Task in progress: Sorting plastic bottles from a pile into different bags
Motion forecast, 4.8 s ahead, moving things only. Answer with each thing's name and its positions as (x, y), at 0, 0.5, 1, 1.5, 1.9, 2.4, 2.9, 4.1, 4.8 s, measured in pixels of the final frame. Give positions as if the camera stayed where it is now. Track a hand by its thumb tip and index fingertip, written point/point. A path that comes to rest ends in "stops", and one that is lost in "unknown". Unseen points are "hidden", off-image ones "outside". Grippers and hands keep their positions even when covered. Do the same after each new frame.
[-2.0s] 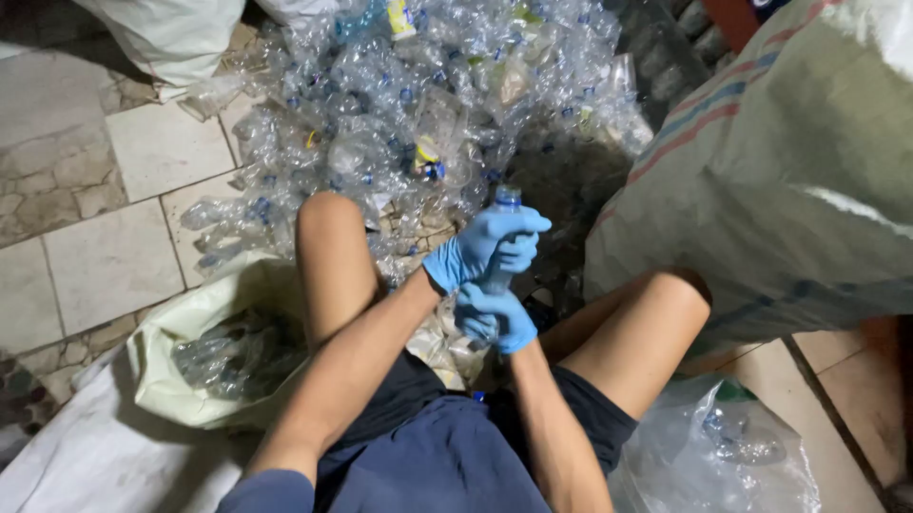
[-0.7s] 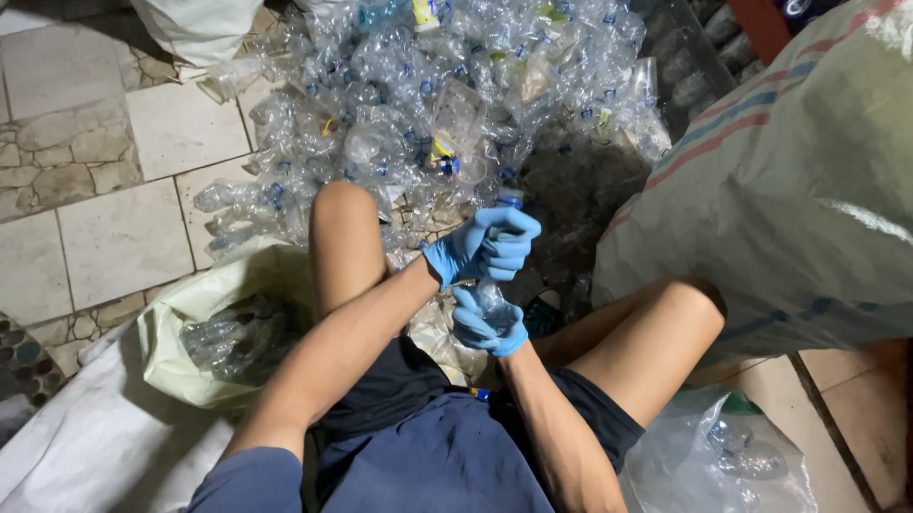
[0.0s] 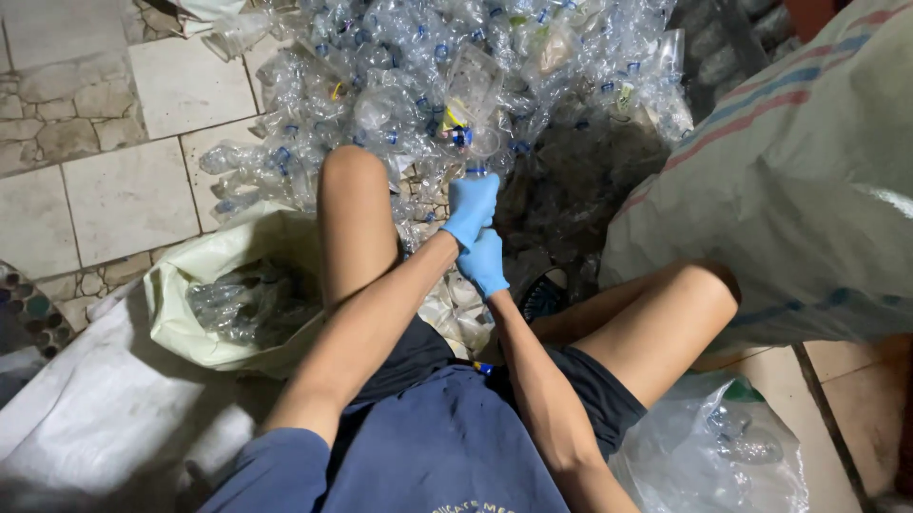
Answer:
clear plastic bottle with blue neck ring: (476, 221) (482, 224) (495, 223) (501, 251) (477, 246) (473, 260) (472, 234) (210, 324) (212, 330)
left hand: (493, 184)/(490, 196) (494, 177)/(494, 191) (497, 170)/(512, 167) (523, 176)/(559, 173) (480, 193)/(468, 203) (441, 230)/(452, 233) (493, 207)/(479, 193) (231, 304)/(230, 317) (202, 242)/(188, 238)
right hand: (443, 245)/(461, 246) (452, 252)/(458, 257) (468, 251)/(475, 258) (471, 292)/(486, 308) (470, 259)/(475, 267) (480, 261)/(485, 269) (468, 260)/(489, 267) (284, 267)/(301, 269) (386, 84)/(371, 89)

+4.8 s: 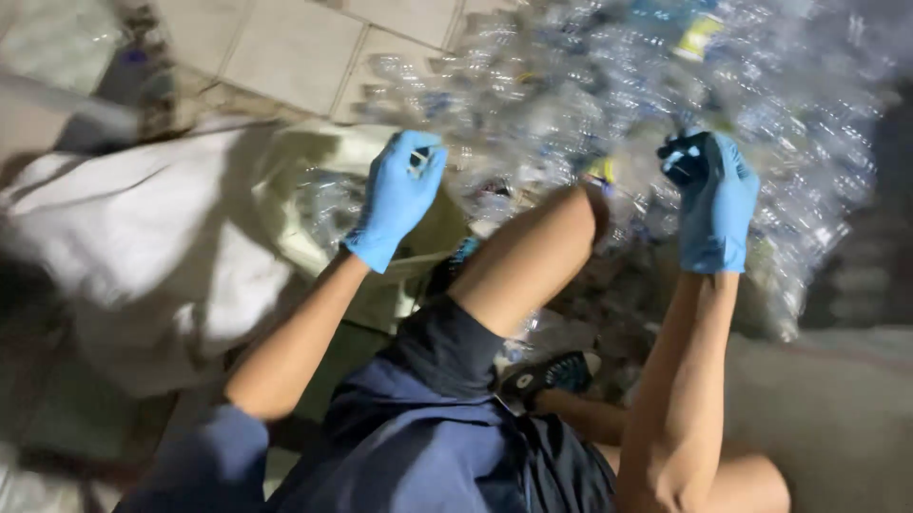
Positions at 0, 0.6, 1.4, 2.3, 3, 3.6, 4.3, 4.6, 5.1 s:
clear plastic bottle with blue top: hidden hidden (743, 238) (796, 234) (776, 260) (738, 242) (800, 293) (765, 262) (759, 251)
left hand: (442, 156)/(435, 145) (749, 233)/(726, 225) (724, 234)/(739, 211) (867, 252)/(801, 234) (836, 268)/(825, 249) (812, 200)/(779, 212) (898, 279)/(875, 272) (854, 262)/(808, 250) (863, 233)/(807, 241)
right hand: (712, 141)/(696, 135) (670, 256)/(663, 258) (724, 247)/(715, 259) (749, 270)/(749, 283) (707, 273)/(706, 281) (697, 268)/(703, 262) (772, 346)/(745, 321) (691, 253)/(689, 286) (714, 258)/(697, 274)

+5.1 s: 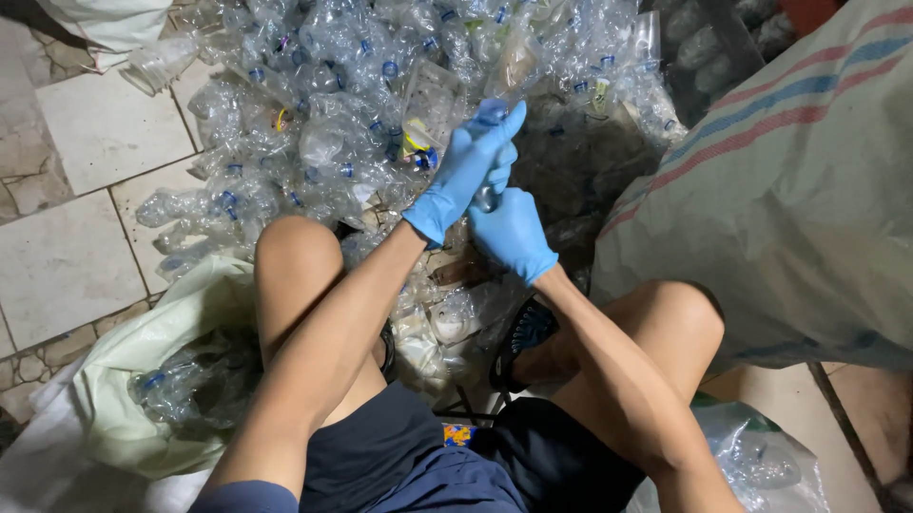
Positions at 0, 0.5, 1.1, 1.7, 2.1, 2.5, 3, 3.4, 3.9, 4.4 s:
clear plastic bottle with blue top: (489, 174) (491, 209) (481, 253) (459, 209) (463, 195) (472, 209) (479, 249) (473, 229) (456, 212) (457, 206)
left hand: (528, 106)/(505, 142) (491, 149)/(526, 141) (523, 195)/(491, 222) (436, 147)/(443, 167) (467, 133)/(448, 158) (481, 114)/(435, 152) (534, 190)/(482, 206) (524, 169)/(474, 193) (450, 161)/(445, 172) (441, 166)/(450, 183)
right hand: (473, 201)/(478, 221) (480, 289)/(515, 299) (480, 308)/(502, 313) (480, 208)/(484, 214) (471, 217)/(488, 223) (510, 236)/(477, 242) (477, 312)/(462, 303) (458, 250)/(452, 276) (465, 221)/(461, 228) (462, 209)/(461, 215)

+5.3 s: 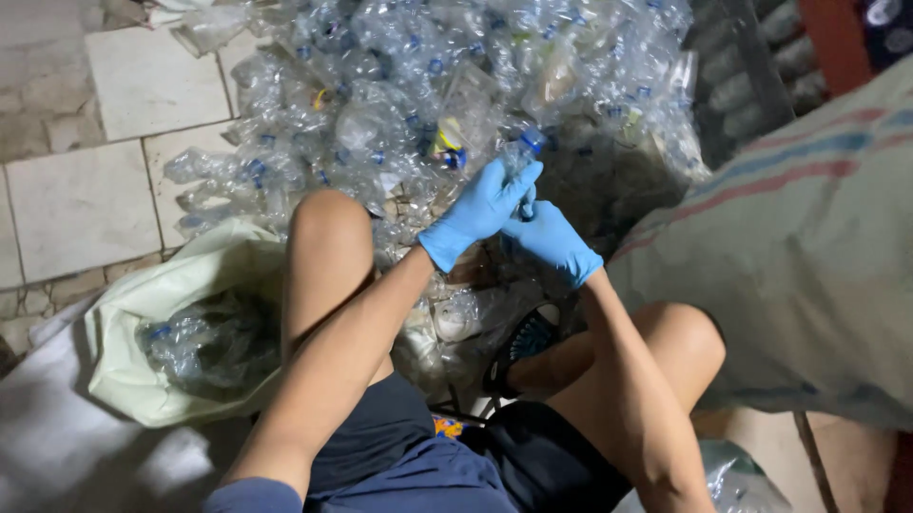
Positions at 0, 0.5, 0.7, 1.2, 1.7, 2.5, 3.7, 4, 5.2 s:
clear plastic bottle with blue top: (519, 182) (523, 155) (515, 139) (266, 250) (208, 357) (241, 324) stops
clear plastic bottle with blue neck ring: hidden hidden hidden hidden hidden hidden (445, 55) (480, 70) (535, 194)
left hand: (539, 164)/(533, 193) (534, 124)/(537, 137) (534, 172)/(522, 146) (258, 274)/(266, 261) (225, 342)/(214, 367) (371, 208)/(358, 220) (471, 159)/(454, 162) (492, 131)/(441, 75) (567, 139)/(571, 149)
right hand: (496, 224)/(512, 238) (504, 205)/(508, 197) (502, 206)/(499, 190) (528, 190)/(533, 206) (516, 209)/(527, 215) (484, 207)/(488, 214) (441, 61)/(447, 42) (474, 60)/(482, 41) (541, 279)/(498, 251)

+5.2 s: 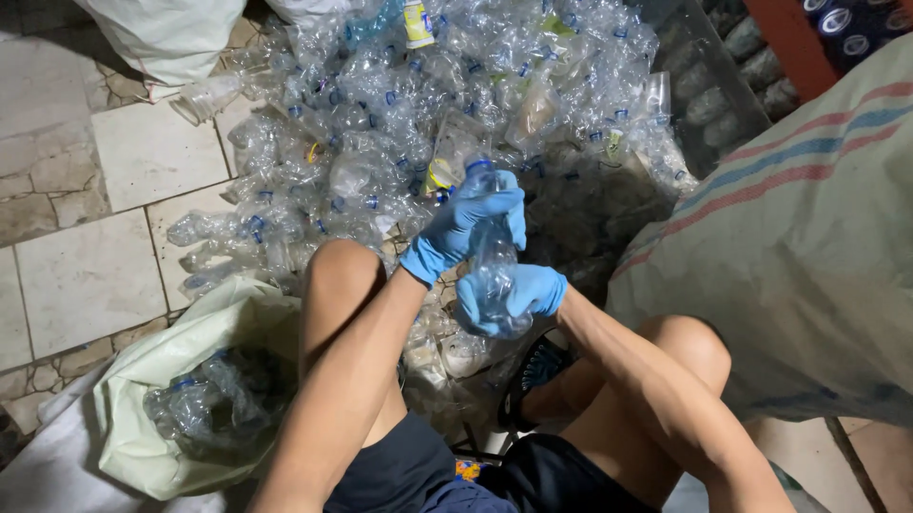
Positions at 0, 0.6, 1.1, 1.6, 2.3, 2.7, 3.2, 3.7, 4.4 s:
clear plastic bottle with blue neck ring: (491, 245) (463, 228) (478, 242) (507, 260) (480, 222) (461, 226) (512, 269) (501, 279) (489, 241)
left hand: (514, 191)/(519, 200) (463, 185)/(463, 191) (489, 194)/(464, 200) (519, 228)/(505, 226) (510, 184)/(479, 182) (463, 179)/(456, 185) (522, 244)/(490, 236) (496, 174)/(488, 242) (502, 206)/(492, 214)
right hand: (506, 328)/(463, 303) (456, 251)/(467, 249) (497, 284)/(469, 282) (536, 356)/(508, 326) (462, 252)/(474, 251) (476, 238)/(481, 245) (510, 289)/(488, 322) (479, 310)/(508, 320) (469, 254)/(475, 264)

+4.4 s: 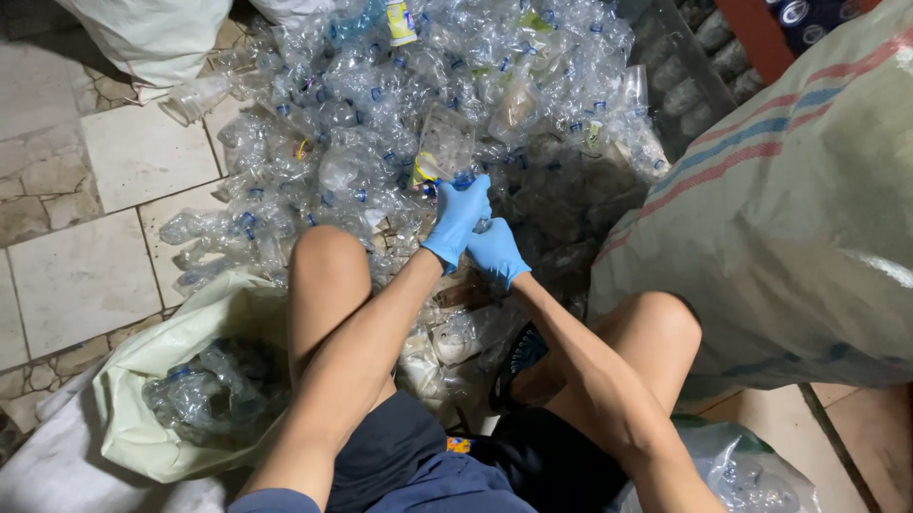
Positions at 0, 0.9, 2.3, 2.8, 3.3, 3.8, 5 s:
clear plastic bottle with blue neck ring: (476, 218) (462, 226) (477, 237) (461, 257) (439, 232) (470, 223) (180, 411)
left hand: (488, 183)/(478, 191) (450, 182)/(456, 202) (502, 202)/(482, 214) (457, 223)/(459, 229) (448, 172)/(444, 196) (478, 212)/(486, 213) (176, 391)/(136, 414)
right hand: (459, 233)/(464, 242) (446, 228)/(452, 233) (449, 252)/(454, 263) (416, 269)/(428, 275) (427, 260)/(444, 271) (451, 266)/(462, 275) (491, 268)/(512, 263)

